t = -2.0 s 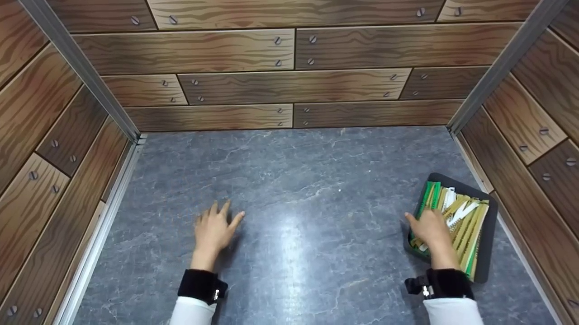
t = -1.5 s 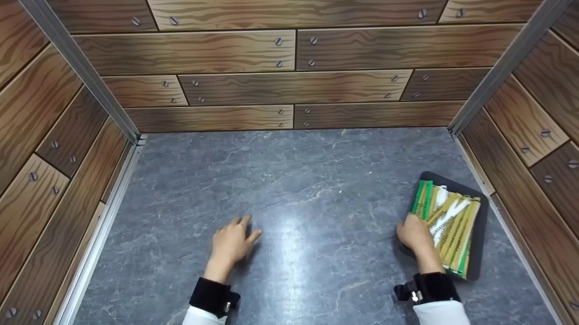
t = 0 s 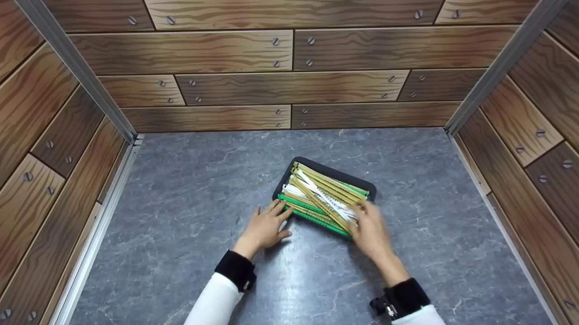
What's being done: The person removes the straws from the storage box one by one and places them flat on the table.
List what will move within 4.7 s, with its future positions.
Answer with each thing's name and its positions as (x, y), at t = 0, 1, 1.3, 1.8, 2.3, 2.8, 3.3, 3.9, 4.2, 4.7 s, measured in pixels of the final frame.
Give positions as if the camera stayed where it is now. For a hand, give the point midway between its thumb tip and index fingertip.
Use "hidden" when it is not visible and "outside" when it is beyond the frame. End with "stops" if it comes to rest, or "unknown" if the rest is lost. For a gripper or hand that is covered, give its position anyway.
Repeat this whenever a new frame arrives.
black storage tray of straws: (324, 199) (296, 210) (291, 215) (299, 213) stops
white wrapped straw: (321, 200) (321, 200) (321, 200) (321, 200) (290, 209) (295, 213) (340, 184) (386, 195) stops
left hand: (301, 222) (264, 223) (253, 209) (262, 203) stops
right hand: (354, 216) (351, 212) (347, 220) (337, 215) (325, 225) (326, 228) (358, 206) (394, 204) (395, 207) (352, 200)

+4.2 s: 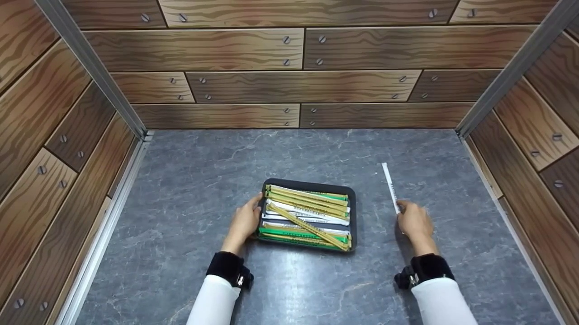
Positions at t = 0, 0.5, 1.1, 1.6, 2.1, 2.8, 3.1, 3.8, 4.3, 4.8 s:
gold wrapped straw: hidden hidden hidden (306, 209) (306, 208) (306, 209) (322, 196) (401, 189) (404, 195) (402, 199)
right hand: (404, 209) (360, 201) (333, 217) (333, 221) (333, 225) (339, 223) (348, 217) (411, 208) stops

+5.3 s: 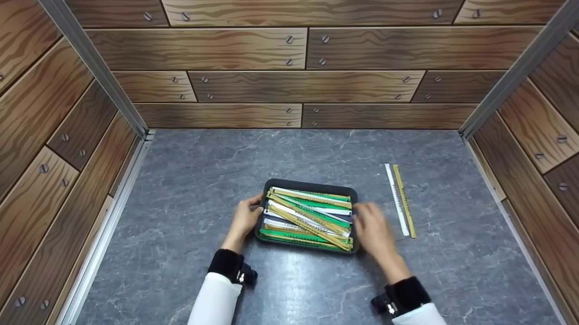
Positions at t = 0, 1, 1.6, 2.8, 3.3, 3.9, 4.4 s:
gold wrapped straw: (307, 214) (307, 209) (346, 182) (399, 194) stops
right hand: (360, 214) (338, 226) (366, 209) (413, 216) (407, 215) (348, 223) (341, 220)

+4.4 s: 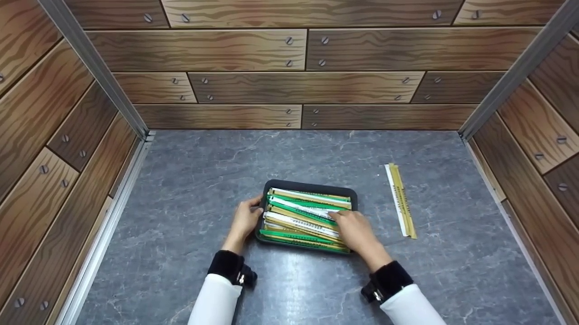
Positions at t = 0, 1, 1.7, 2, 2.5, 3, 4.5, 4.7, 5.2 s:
white wrapped straw: (309, 209) (330, 183) (376, 180) (386, 188) (393, 197) stops
green wrapped straw: (308, 213) (308, 213) (308, 213) (308, 213) (308, 213) (308, 213) (323, 198) (351, 192) (409, 188)
right hand: (341, 220) (353, 209) (389, 209) (399, 212) (404, 219) (377, 208) (344, 221) (362, 214) (415, 205)

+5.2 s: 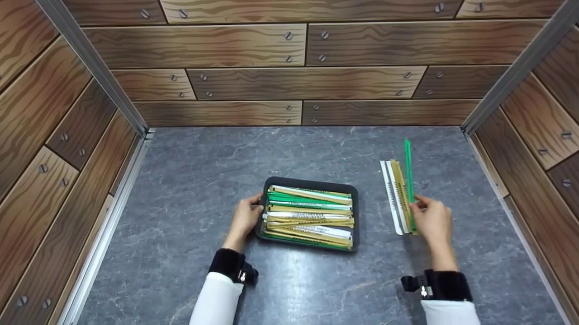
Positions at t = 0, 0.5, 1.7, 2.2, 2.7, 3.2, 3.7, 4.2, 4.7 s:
green wrapped straw: (411, 185) (398, 195) stops
gold wrapped straw: hidden hidden (307, 221) (306, 220) (307, 213) (352, 188) (396, 194) (393, 196) (392, 197)
right hand: (416, 202) (408, 207) (336, 229) (337, 229) (338, 225) (368, 210) (406, 208) (403, 206) (355, 214)

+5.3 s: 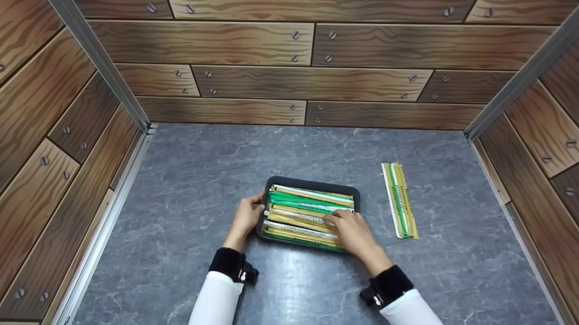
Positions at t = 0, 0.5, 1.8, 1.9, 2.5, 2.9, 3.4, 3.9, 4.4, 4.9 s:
gold wrapped straw: hidden (308, 215) (386, 185) (397, 189) (415, 196) (411, 200) stops
left hand: (274, 201) (273, 201) (274, 201) (274, 201) (273, 201) (274, 201) (271, 205) (269, 213) stops
right hand: (335, 225) (337, 226) (395, 209) (406, 212) (426, 216) (420, 215) (378, 212) (337, 243) stops

